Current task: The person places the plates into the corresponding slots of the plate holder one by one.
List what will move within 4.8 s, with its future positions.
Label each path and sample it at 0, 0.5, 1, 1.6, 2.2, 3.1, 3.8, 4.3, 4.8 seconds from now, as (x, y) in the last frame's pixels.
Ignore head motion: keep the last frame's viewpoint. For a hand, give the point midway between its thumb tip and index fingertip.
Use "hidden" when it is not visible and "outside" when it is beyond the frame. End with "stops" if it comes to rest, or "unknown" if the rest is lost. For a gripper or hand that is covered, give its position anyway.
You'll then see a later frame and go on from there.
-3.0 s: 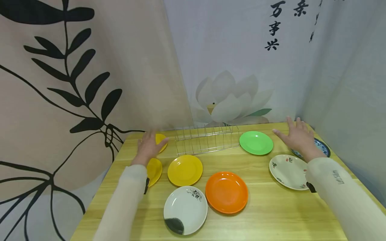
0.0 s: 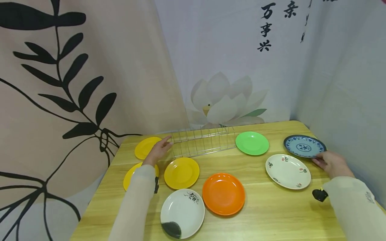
blue patterned plate: (305, 146) (296, 141) (279, 132) (258, 122) (242, 118) (236, 121) (231, 124) (230, 131) (232, 132)
right hand: (313, 154) (309, 147) unknown

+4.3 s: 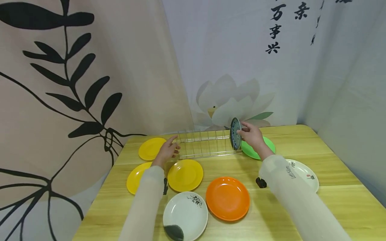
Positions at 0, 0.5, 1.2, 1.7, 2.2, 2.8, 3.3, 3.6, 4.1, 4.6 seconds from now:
blue patterned plate: (235, 133) (245, 139) stops
cream floral plate: (305, 175) (305, 175) (305, 175) (305, 175) (305, 175) (301, 179) (299, 180) (295, 176) (291, 175) (288, 169)
right hand: (236, 126) (244, 126) (283, 141) (307, 160) (309, 170) (307, 171) (304, 168) (301, 166) (297, 163) (294, 154)

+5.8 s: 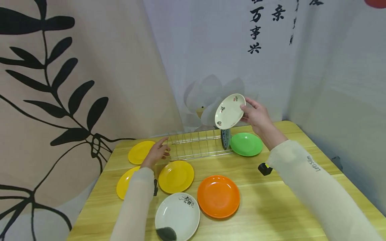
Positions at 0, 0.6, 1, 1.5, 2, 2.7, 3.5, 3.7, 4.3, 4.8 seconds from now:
cream floral plate: (230, 111) (221, 117) (219, 120) (215, 123) (213, 130) (216, 135) stops
right hand: (239, 101) (227, 107) (223, 111) (219, 114) (216, 120) (227, 115) (264, 128) (265, 135) (257, 145) (254, 144)

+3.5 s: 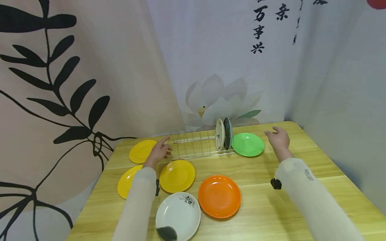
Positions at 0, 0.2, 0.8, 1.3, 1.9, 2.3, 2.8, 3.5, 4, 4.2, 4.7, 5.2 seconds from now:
green plate: (249, 145) (249, 145) (246, 143) (249, 143) (250, 140) (255, 134) (258, 116) (234, 104) (222, 113) (221, 116) (218, 122) (215, 125)
right hand: (266, 128) (267, 135) (259, 145) (256, 145) (259, 135) (262, 127) (266, 110) (242, 97) (228, 105) (225, 108) (220, 113) (215, 116)

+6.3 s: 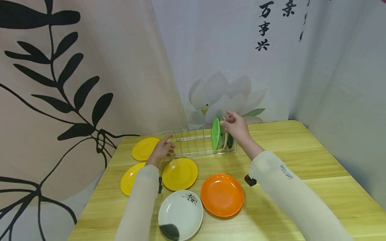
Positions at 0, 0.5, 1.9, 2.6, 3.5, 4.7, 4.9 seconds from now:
orange plate: (223, 195) (223, 195) (226, 195) (222, 169) (212, 126) (208, 131) (207, 136)
right hand: (220, 117) (230, 149) (233, 181) (226, 152) (216, 114) (206, 122) (204, 125)

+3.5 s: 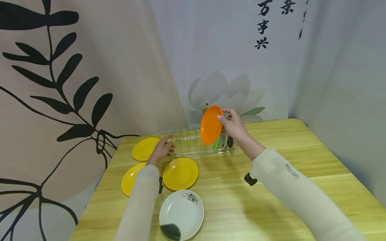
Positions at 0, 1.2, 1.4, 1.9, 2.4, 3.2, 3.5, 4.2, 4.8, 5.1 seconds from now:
orange plate: (212, 125) (208, 130) (207, 135) stops
left hand: (169, 138) (170, 138) (169, 138) (169, 137) (169, 138) (157, 136) (151, 142) (131, 149) (122, 174) (122, 180)
right hand: (216, 113) (205, 121) (204, 125) (212, 116) (238, 116) (234, 129) (231, 131) stops

